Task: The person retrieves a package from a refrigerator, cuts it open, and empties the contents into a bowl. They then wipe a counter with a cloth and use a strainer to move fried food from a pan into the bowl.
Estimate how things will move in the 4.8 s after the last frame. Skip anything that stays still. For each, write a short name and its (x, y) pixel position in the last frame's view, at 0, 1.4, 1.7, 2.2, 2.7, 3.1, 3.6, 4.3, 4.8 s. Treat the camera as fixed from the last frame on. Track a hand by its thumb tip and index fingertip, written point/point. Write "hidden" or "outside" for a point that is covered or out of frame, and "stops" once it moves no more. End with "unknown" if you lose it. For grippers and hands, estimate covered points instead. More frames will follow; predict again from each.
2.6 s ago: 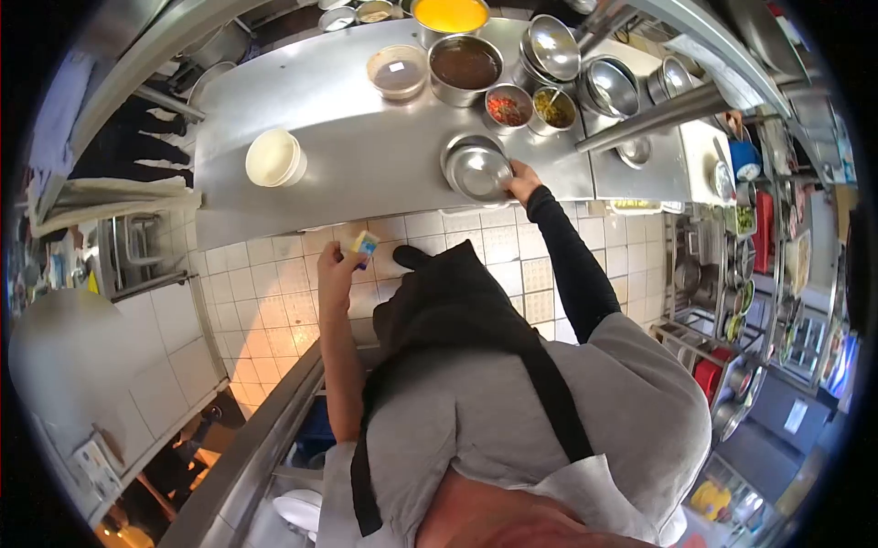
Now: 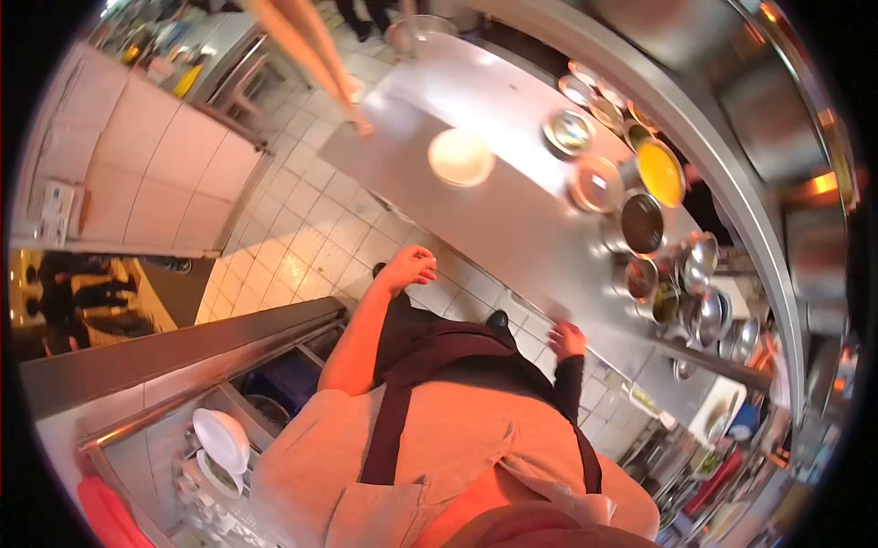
beige cloth towel: (302, 48) outside outside outside (318, 3) outside hidden hidden hidden
left hand: (432, 258)/(431, 257) outside outside outside outside outside outside outside (467, 15)/(466, 19)
right hand: (564, 326)/(562, 322) (315, 9)/(331, 3) (311, 7)/outside outside (352, 21)/(367, 35) (422, 26)/(428, 30) outside outside outside

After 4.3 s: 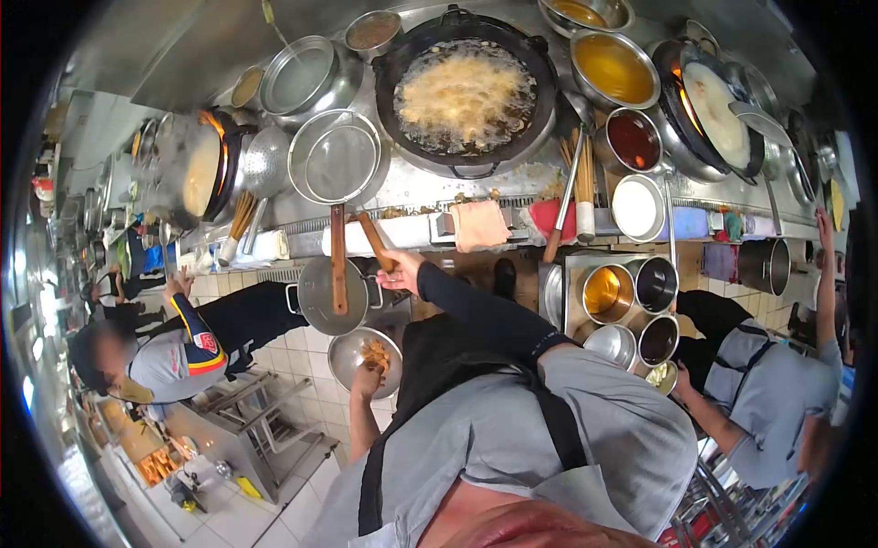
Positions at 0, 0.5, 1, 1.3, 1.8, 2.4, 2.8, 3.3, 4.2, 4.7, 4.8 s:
small mesh strainer with wooden handle: (342, 170) (453, 55) (525, 103) (492, 113) (495, 83) (535, 77) (519, 84) (371, 40) (521, 97) (485, 113) (485, 113)
left hand: (382, 365)/(380, 363) (393, 375)/(396, 376) (368, 345)/(371, 341) (369, 358)/(375, 358) (368, 359)/(373, 356) (371, 351)/(375, 349) (370, 355)/(376, 354) (366, 358)/(369, 355) (359, 343)/(363, 341) (370, 351)/(373, 350) (374, 354)/(377, 352)
right hand: (383, 250)/(381, 260) (489, 187)/(502, 162) (548, 193)/(549, 182) (530, 193)/(528, 187) (534, 198)/(544, 176) (550, 194)/(565, 171) (526, 183)/(530, 172) (397, 142)/(400, 110) (523, 203)/(536, 181) (529, 220)/(533, 194) (527, 230)/(535, 202)

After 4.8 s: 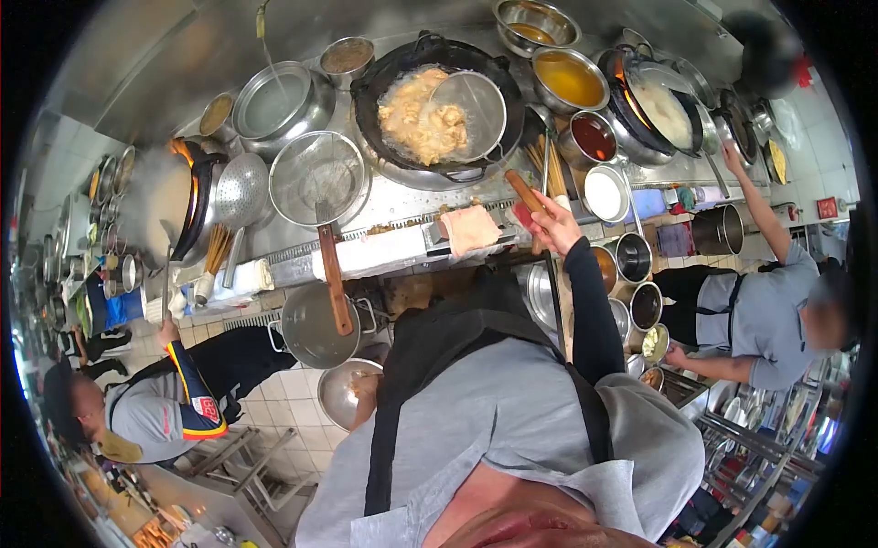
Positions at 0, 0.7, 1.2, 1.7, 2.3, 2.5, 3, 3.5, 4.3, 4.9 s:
small mesh strainer with wooden handle: (471, 123) (511, 84) (473, 101) (465, 98) (406, 98) (413, 111) (464, 75) (396, 103) (494, 89) (476, 86)
left hand: (376, 379)/(378, 377) (380, 350)/(383, 346) (377, 354)/(382, 350) (374, 369)/(376, 366) (369, 379)/(374, 376) (372, 375)/(375, 373) (378, 382)/(383, 379) (387, 398)/(386, 391) stops
right hand: (533, 214)/(532, 192) (545, 178)/(554, 150) (517, 175)/(515, 159) (530, 190)/(530, 164) (497, 197)/(490, 162) (502, 212)/(495, 177) (524, 179)/(526, 146) (480, 192)/(476, 158) (532, 178)/(536, 151) (525, 189)/(526, 160)

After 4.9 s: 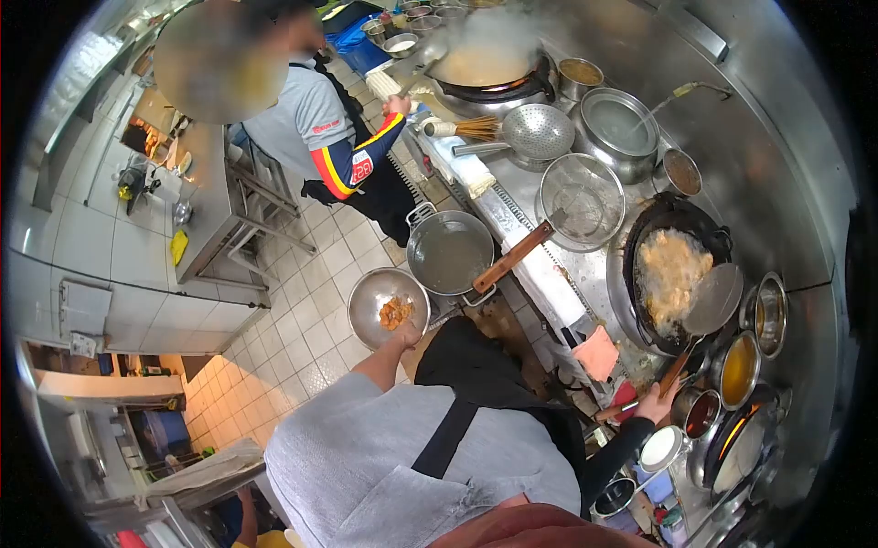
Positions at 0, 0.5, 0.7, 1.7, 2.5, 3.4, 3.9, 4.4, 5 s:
small mesh strainer with wooden handle: (711, 304) (637, 210) (583, 209) (588, 216) stops
long steel ladle: (628, 407) (628, 407) (628, 407) (662, 386) (655, 161) (679, 182) (712, 335) (681, 346) (686, 346)
left hand: (414, 336)/(412, 335) (408, 350)/(410, 350) (406, 352)/(408, 350) (439, 309)/(441, 312) (415, 336)/(416, 331) (409, 331)/(413, 327) (412, 341)/(414, 341) (441, 311)/(444, 311) (439, 342)/(442, 344)
right hand: (655, 386)/(676, 374) (600, 322)/(619, 308) (566, 297)/(574, 285) (628, 392)/(625, 396) (661, 206)/(663, 209) (679, 221)/(677, 226) (687, 372)/(684, 378) (661, 392)/(657, 396) (675, 390)/(668, 391)

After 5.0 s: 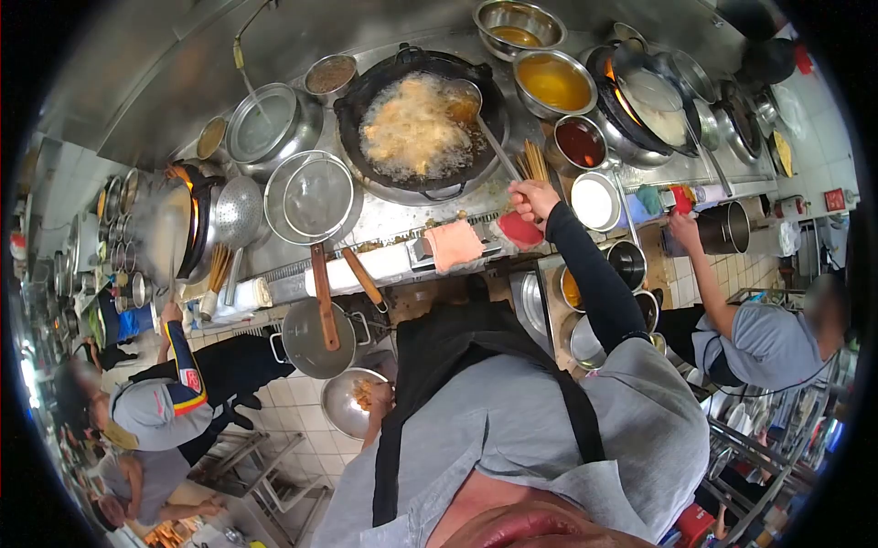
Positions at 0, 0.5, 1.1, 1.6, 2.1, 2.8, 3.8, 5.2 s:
long steel ladle: (491, 140) (489, 122) (536, 30) (537, 36) (490, 128) (489, 91) (492, 51) (449, 141)
left hand: (391, 383)/(394, 380) (385, 370)/(388, 369) (394, 381)/(397, 383) (396, 387)/(402, 386) (377, 371)/(381, 371) (387, 370)/(390, 371) (396, 387)/(400, 386) (358, 401)/(362, 398)
right hand: (515, 183)/(514, 191) (526, 134)/(513, 147) (560, 42)/(546, 47) (534, 80)/(543, 83) (510, 176)/(513, 184) (535, 103)/(512, 114) (520, 111)/(526, 101) (480, 209)/(487, 200)

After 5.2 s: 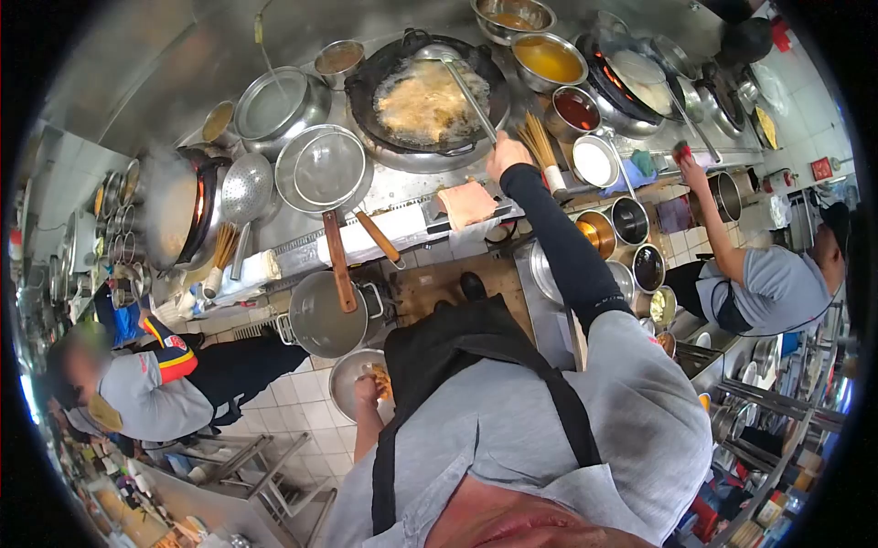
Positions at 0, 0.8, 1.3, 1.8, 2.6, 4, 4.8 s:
small mesh strainer with wooden handle: (331, 173) (331, 173) (331, 173) (331, 173) (331, 173) (357, 85) (458, 63)
long steel ladle: (466, 93) (492, 107) (519, 114) (508, 122) (533, 139) (510, 125) (510, 125)
left hand: (372, 376)/(376, 374) (375, 381)/(380, 378) (381, 375)/(384, 374) (375, 368)/(379, 368) (386, 395)/(389, 396) (404, 403)/(401, 404) (379, 378)/(381, 374)
right hand: (497, 153)/(503, 146) (538, 168)/(539, 156) (584, 166)/(577, 147) (544, 185)/(548, 169) (520, 192)/(534, 168) (422, 178)/(426, 165) (499, 147)/(500, 134)

